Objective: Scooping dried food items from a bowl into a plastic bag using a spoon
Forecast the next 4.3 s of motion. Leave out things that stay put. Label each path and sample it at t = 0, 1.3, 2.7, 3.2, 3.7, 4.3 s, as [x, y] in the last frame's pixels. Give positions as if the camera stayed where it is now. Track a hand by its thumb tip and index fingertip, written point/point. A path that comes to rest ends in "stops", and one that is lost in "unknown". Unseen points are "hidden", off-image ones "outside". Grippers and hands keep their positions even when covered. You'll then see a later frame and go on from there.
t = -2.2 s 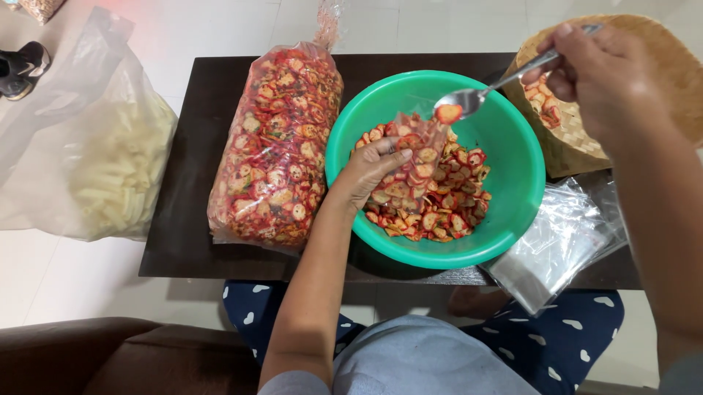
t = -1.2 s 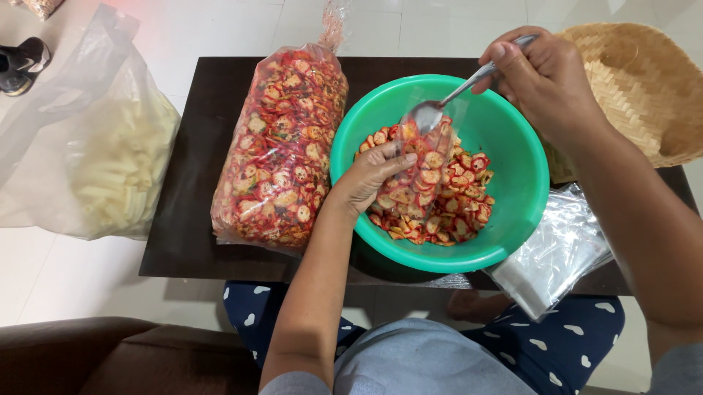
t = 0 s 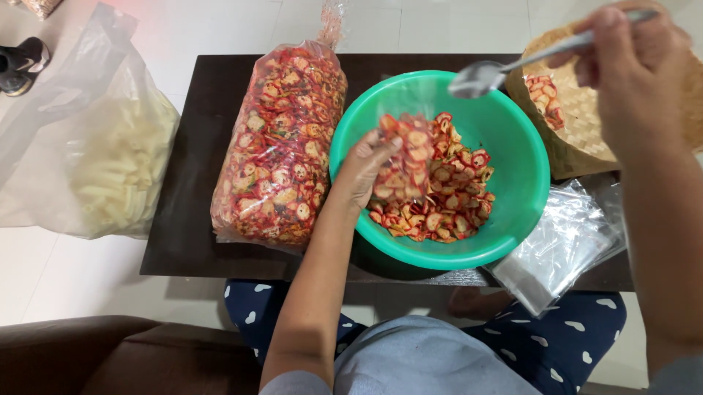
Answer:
metal spoon: [540, 56] [482, 182] [517, 191] [508, 191] [507, 193] [546, 119]
small clear plastic bag of red chips: [403, 150] [377, 133] [377, 134] [382, 136] [390, 141] [415, 156]
left hand: [401, 143]/[400, 133] [361, 127]/[356, 115] [366, 128]/[362, 113] [373, 130]/[368, 112] [384, 134]/[381, 121] [414, 154]/[417, 134]
right hand: [604, 3]/[571, 34] [500, 152]/[497, 158] [552, 184]/[541, 189] [535, 173]/[529, 180] [540, 164]/[530, 178] [608, 78]/[582, 105]

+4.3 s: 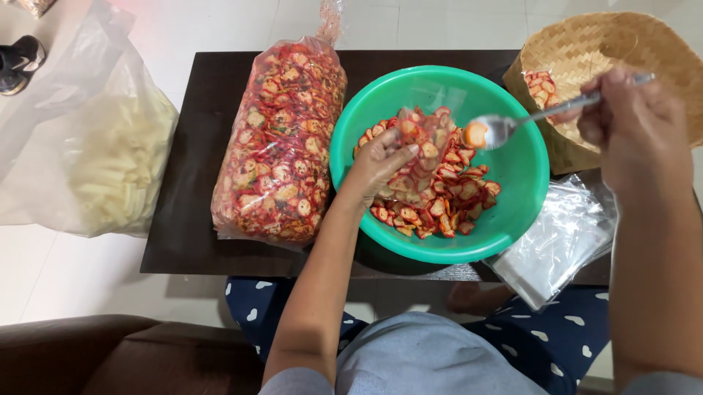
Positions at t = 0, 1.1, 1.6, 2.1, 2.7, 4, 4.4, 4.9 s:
metal spoon: [549, 112] [503, 94] [497, 99] [548, 72] [460, 191] [443, 205] [498, 244] [511, 158]
small clear plastic bag of red chips: [416, 151] [424, 161] [423, 162] [411, 150] [388, 131] [365, 125] [367, 124] [371, 124]
left hand: [416, 149]/[418, 129] [423, 161]/[430, 139] [421, 159]/[428, 137] [413, 148]/[414, 123] [371, 121]/[368, 110] [337, 119]/[335, 119] [344, 120]/[340, 118] [349, 117]/[342, 101]
right hand: [611, 70]/[585, 97] [532, 51]/[508, 87] [521, 60]/[505, 85] [604, 32]/[581, 53] [476, 189]/[465, 179] [472, 224]/[448, 215] [532, 263]/[516, 249] [559, 161]/[546, 160]

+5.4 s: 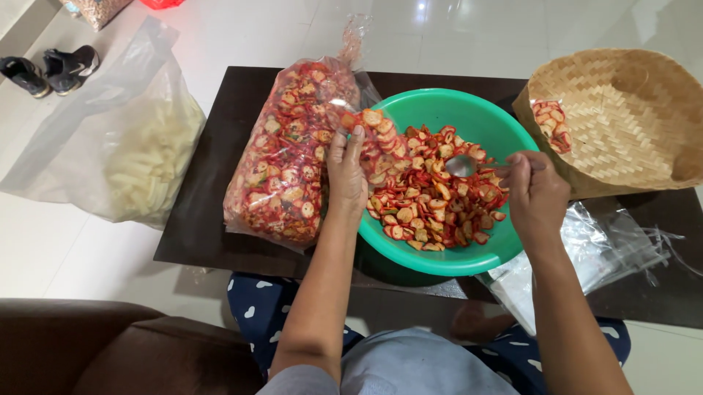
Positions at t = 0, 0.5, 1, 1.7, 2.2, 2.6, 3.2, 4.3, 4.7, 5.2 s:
metal spoon: [490, 167] [473, 168] [475, 165] [507, 159] [539, 88] [518, 92] [497, 103] [472, 179] [473, 147] [470, 218]
small clear plastic bag of red chips: [377, 137] [377, 139] [378, 140] [398, 154] [421, 169] [425, 171] [426, 176] [385, 142] [387, 140] [381, 136]
left hand: [363, 128]/[356, 116] [361, 130]/[354, 118] [364, 130]/[357, 116] [394, 142]/[394, 131] [419, 161]/[426, 143] [421, 170]/[417, 147] [421, 170]/[422, 150] [367, 133]/[364, 124] [365, 131]/[364, 122] [359, 132]/[351, 119]
right hand: [520, 158]/[510, 161] [499, 150]/[496, 158] [497, 149]/[490, 158] [548, 141]/[531, 150] [598, 50]/[572, 71] [557, 52]/[540, 76] [527, 59]/[513, 87] [494, 173]/[487, 166] [483, 134]/[483, 134] [515, 246]/[494, 232]

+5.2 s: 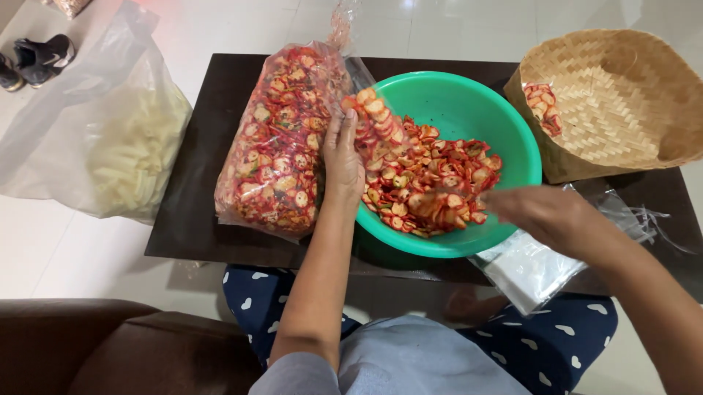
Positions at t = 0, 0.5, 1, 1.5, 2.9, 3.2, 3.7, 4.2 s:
metal spoon: [467, 201] [464, 180] [465, 151] [404, 203] [483, 122] [482, 122] [535, 91] [521, 76]
small clear plastic bag of red chips: [375, 121] [375, 121] [376, 122] [363, 118] [382, 126] [384, 128] [409, 147] [419, 159]
left hand: [352, 117]/[343, 104] [349, 116]/[344, 106] [350, 114]/[346, 106] [335, 116]/[332, 110] [363, 117]/[361, 109] [363, 117]/[362, 108] [404, 134]/[409, 121] [419, 151]/[425, 139]
right hand: [512, 227]/[491, 214] [488, 185]/[483, 177] [473, 146]/[475, 144] [417, 220]/[409, 211] [511, 103]/[501, 111] [512, 102]/[499, 111] [585, 66]/[570, 75] [563, 34]/[542, 58]

